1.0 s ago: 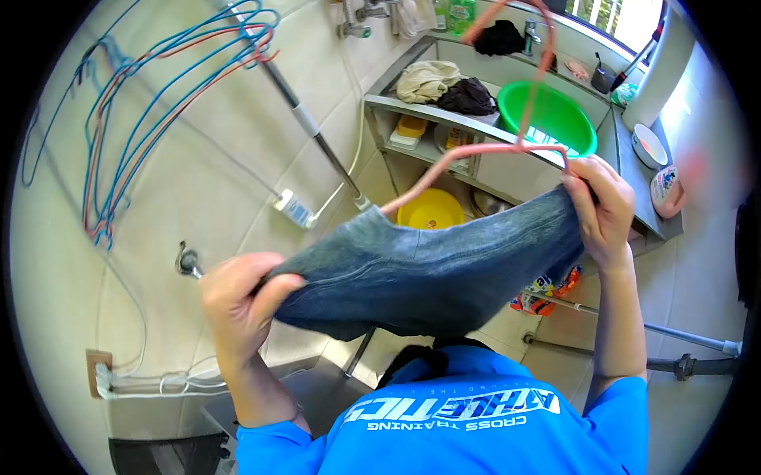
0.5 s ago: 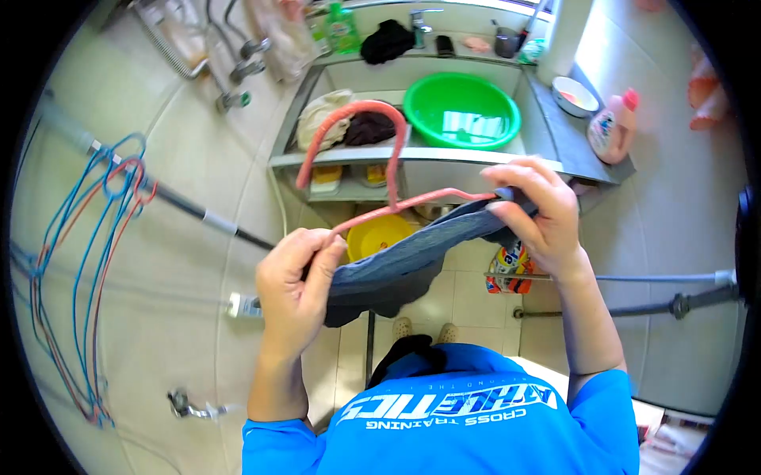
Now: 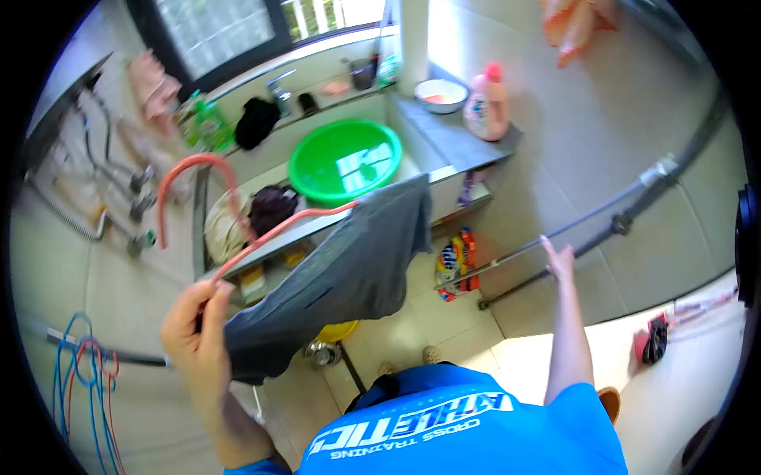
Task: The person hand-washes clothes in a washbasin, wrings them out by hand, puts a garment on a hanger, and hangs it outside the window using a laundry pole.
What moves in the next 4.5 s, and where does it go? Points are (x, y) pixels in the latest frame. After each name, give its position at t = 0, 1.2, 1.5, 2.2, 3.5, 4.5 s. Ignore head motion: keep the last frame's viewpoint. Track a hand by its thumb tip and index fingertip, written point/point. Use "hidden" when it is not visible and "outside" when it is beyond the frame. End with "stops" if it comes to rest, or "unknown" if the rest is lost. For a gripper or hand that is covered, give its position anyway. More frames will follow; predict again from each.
dark gray T-shirt: (339, 283) (223, 246) (322, 151) outside outside outside
pink clothes hanger: (254, 243) (285, 59) outside hidden hidden hidden
metal laundry pole with white fork: (553, 235) (391, 222) (397, 141) outside outside outside
left hand: (220, 291)/(221, 290) (155, 134)/(164, 131) (197, 21)/(192, 5) (432, 91)/(429, 101) (355, 5)/outside outside
right hand: (542, 238)/(564, 244) (412, 308)/(412, 315) (409, 252)/(412, 263) (428, 90)/(434, 70) (410, 92)/(415, 105) outside

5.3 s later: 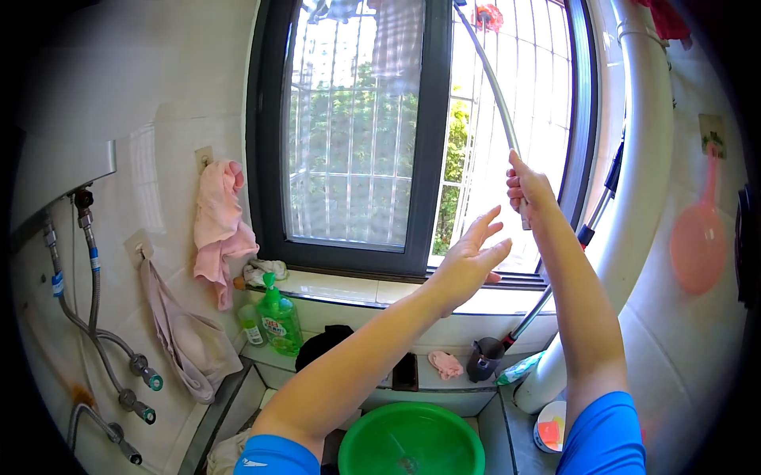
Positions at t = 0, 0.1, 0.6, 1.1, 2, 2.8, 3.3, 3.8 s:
dark gray T-shirt: (419, 14) (418, 12) (462, 66) (462, 66) hidden hidden hidden hidden
metal laundry pole with white fork: (492, 81) (495, 74) (498, 77) (555, 195) (546, 347) outside hidden hidden
left hand: (510, 238)/(494, 209) (507, 244)/(492, 214) (501, 248)/(486, 220) (550, 265)/(538, 238) (572, 411)/(574, 404) outside outside outside
right hand: (510, 149)/(510, 173) (515, 141)/(516, 166) (518, 145)/(518, 169) (559, 321)/(554, 343) outside outside unknown

